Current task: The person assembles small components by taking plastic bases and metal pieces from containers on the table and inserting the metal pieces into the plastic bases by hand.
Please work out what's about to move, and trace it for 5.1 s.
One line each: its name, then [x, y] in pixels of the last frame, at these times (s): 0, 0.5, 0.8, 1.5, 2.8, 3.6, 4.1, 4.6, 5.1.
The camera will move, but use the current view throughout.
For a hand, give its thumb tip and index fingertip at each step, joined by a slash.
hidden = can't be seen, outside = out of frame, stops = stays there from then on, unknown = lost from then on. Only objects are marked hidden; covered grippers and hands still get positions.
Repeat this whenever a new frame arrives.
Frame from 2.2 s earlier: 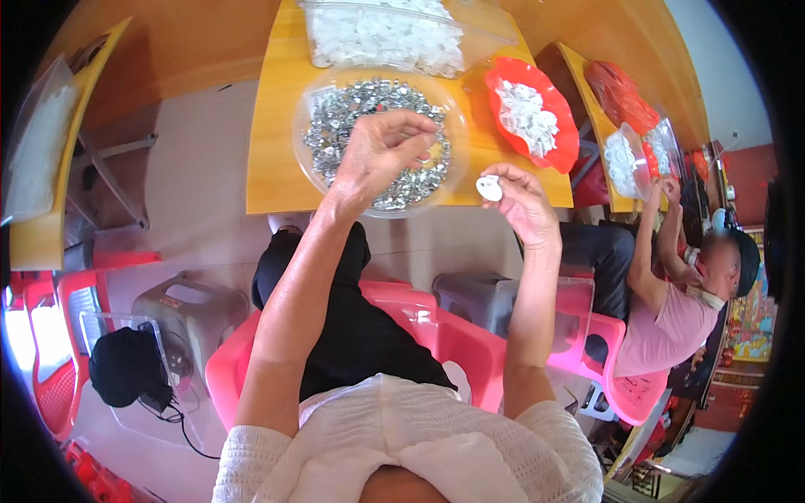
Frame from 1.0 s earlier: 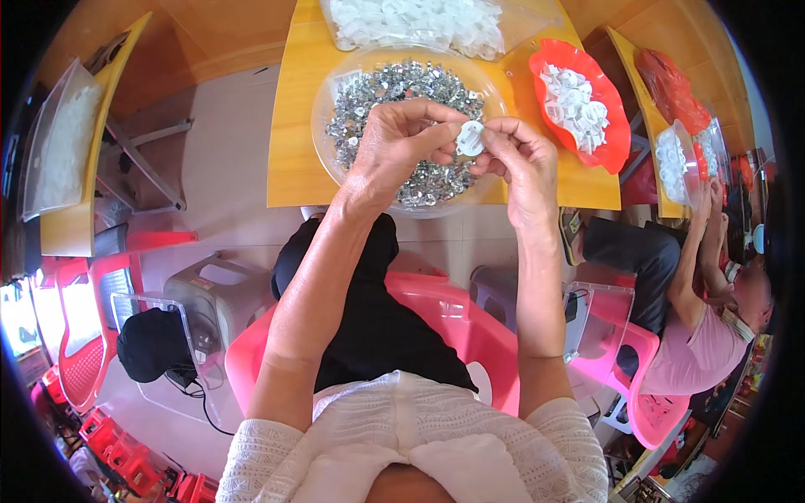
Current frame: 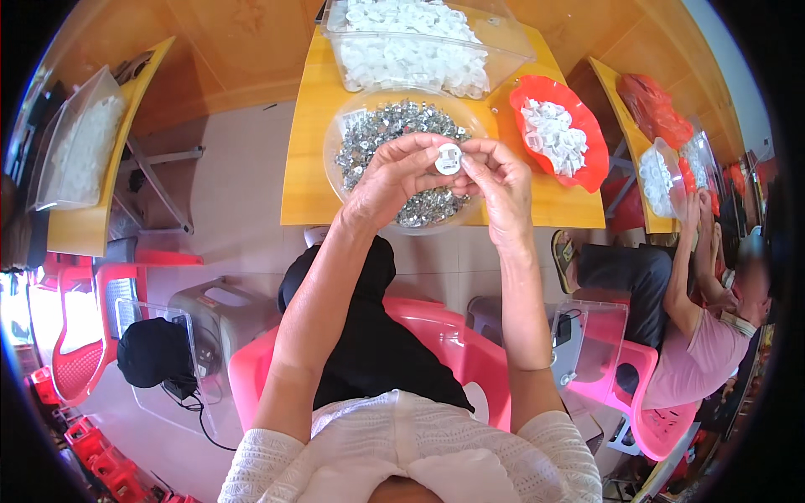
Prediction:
white round plastic base: [448, 158] [447, 159] [450, 148] [426, 131] [429, 139] [437, 150] [441, 151] [438, 150] [448, 159]
left hand: [431, 146]/[449, 142] [433, 143]/[447, 141] [436, 148]/[450, 134] [405, 128]/[423, 114] [409, 135]/[429, 123] [419, 143]/[439, 135] [424, 145]/[441, 137] [422, 142]/[439, 134] [433, 153]/[446, 142]
right hand: [467, 155]/[463, 147] [461, 157]/[462, 149] [466, 150]/[468, 143] [448, 181]/[445, 172] [452, 167]/[451, 150] [461, 163]/[467, 149] [446, 167]/[446, 155] [448, 169]/[453, 155] [456, 166]/[461, 164]

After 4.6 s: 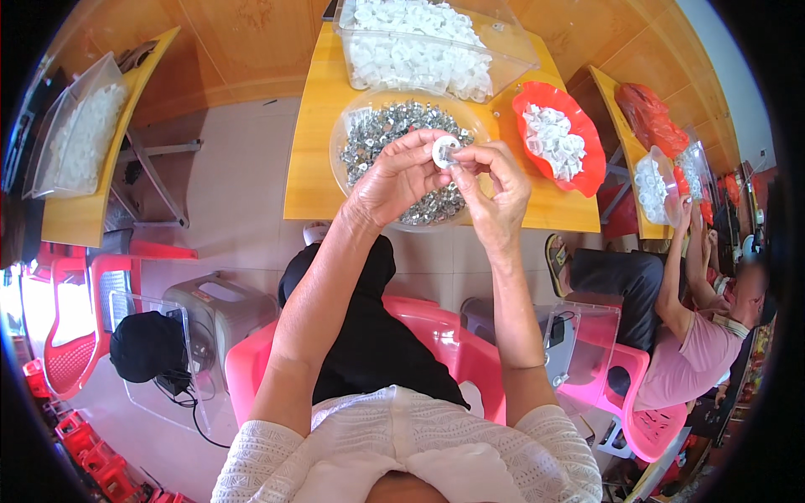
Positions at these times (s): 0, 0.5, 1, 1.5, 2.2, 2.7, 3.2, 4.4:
white round plastic base: [445, 151] [454, 159] [457, 160] [458, 161] [455, 160] [538, 136] hidden hidden
left hand: [429, 142]/[447, 135] [440, 153]/[453, 143] [444, 157]/[454, 147] [443, 155]/[456, 146] [443, 158]/[454, 147] [435, 140]/[448, 127] [354, 97]/[376, 87] [370, 97]/[388, 90]
right hand: [454, 170]/[460, 156] [462, 167]/[467, 165] [460, 161]/[472, 155] [460, 166]/[472, 152] [461, 162]/[469, 154] [546, 133]/[547, 128] [493, 135]/[493, 131] [441, 30]/[443, 27]

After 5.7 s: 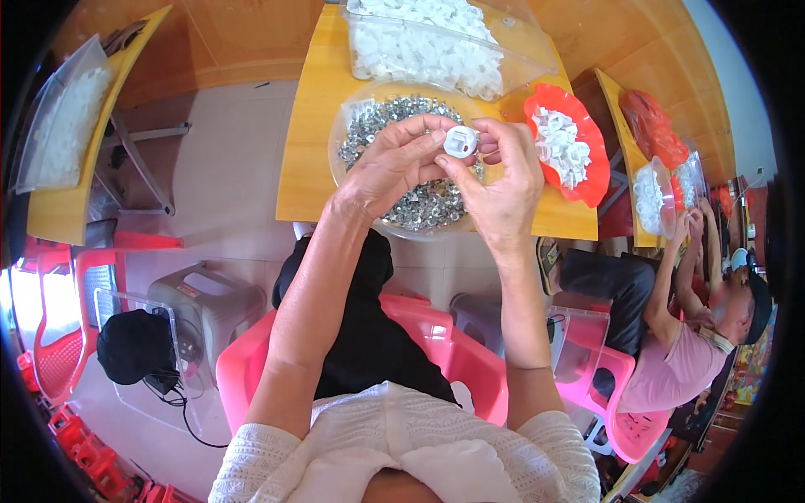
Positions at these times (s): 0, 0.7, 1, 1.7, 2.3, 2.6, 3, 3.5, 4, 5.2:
white round plastic base: [460, 141] [447, 141] [432, 122] [433, 125] [434, 126] [444, 140] [458, 153] [462, 157] [462, 156] [468, 164]
left hand: [439, 128]/[457, 129] [429, 123]/[449, 120] [411, 110]/[430, 108] [413, 113]/[432, 111] [416, 114]/[434, 112] [430, 126]/[446, 126] [445, 144]/[460, 138] [451, 153]/[461, 140] [448, 148]/[462, 139] [456, 157]/[469, 151]
right hand: [452, 158]/[477, 128] [462, 154]/[474, 116] [478, 176]/[476, 167] [459, 179]/[459, 175] [457, 181]/[456, 174] [473, 165]/[472, 159] [477, 167]/[479, 158] [465, 167]/[471, 162] [471, 166]/[479, 161] [466, 168]/[482, 155]

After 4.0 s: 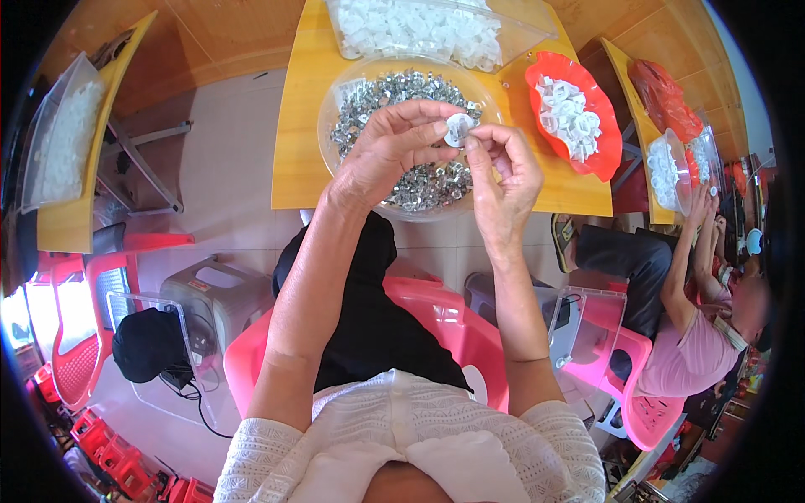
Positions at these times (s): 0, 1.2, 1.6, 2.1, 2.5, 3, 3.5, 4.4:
white round plastic base: [459, 130] [466, 138] [467, 139] [465, 136] [462, 129] [518, 116] hidden hidden
left hand: [443, 122]/[458, 111] [452, 131]/[466, 124] [450, 131]/[465, 123] [455, 137]/[464, 126] [443, 116]/[460, 110] [444, 111]/[455, 108] [401, 102]/[418, 94] [288, 289]/[286, 281]
right hand: [470, 140]/[478, 134] [464, 142]/[481, 127] [466, 144]/[479, 129] [461, 140]/[474, 130] [454, 152]/[473, 118] [511, 130]/[532, 105] [483, 169]/[502, 138] [406, 293]/[397, 276]

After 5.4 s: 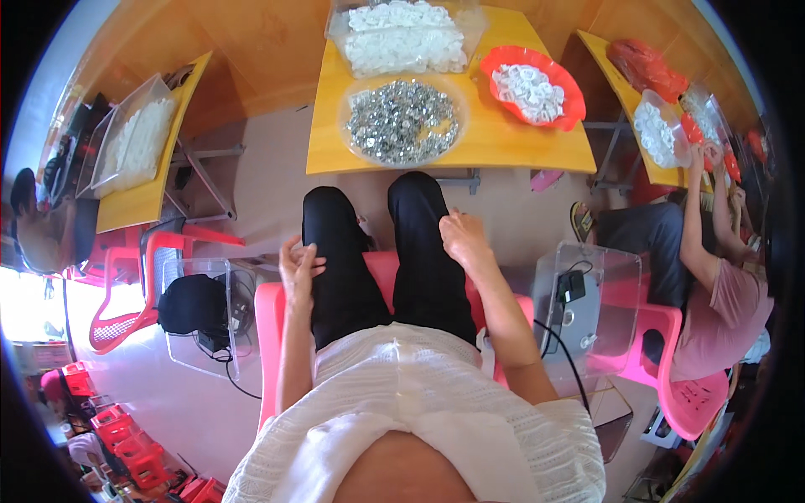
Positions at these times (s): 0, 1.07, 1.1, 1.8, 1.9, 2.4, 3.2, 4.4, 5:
white round plastic base: hidden hidden hidden hidden hidden hidden hidden [373, 147] [342, 167]
left hand: [309, 246]/[296, 238] [273, 294]/[268, 290] [273, 295]/[269, 292] [277, 229]/[269, 220] [281, 171]/[275, 167] [380, 8]/[376, 4] [396, 37]/[398, 27] [353, 141]/[375, 131] [324, 158]/[344, 155]
right hand: [449, 231]/[448, 233] [449, 246]/[460, 230] [449, 244]/[459, 226] [419, 228]/[429, 189] [417, 226]/[427, 188] [407, 221]/[417, 196] [405, 220]/[416, 198] [434, 210]/[438, 196] [449, 141]/[449, 134]

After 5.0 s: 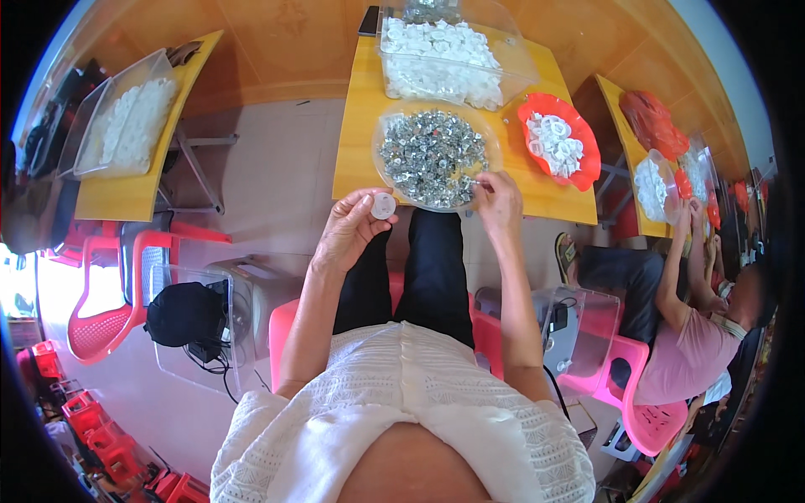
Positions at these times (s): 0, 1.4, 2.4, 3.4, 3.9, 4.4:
white round plastic base: [382, 205] [407, 218] [423, 225] [430, 229] [434, 222] [438, 228]
small silver metal piece: hidden hidden [423, 212] [436, 216] [438, 226] [439, 228]
left hand: [364, 194]/[384, 192] [394, 204]/[412, 203] [408, 203]/[426, 213] [414, 207]/[435, 217] [417, 211]/[431, 205] [424, 220]/[434, 215]
right hand: [479, 185]/[481, 178] [444, 176]/[446, 170] [431, 216]/[430, 211] [448, 215]/[444, 209] [447, 235]/[448, 227] [441, 235]/[447, 232]

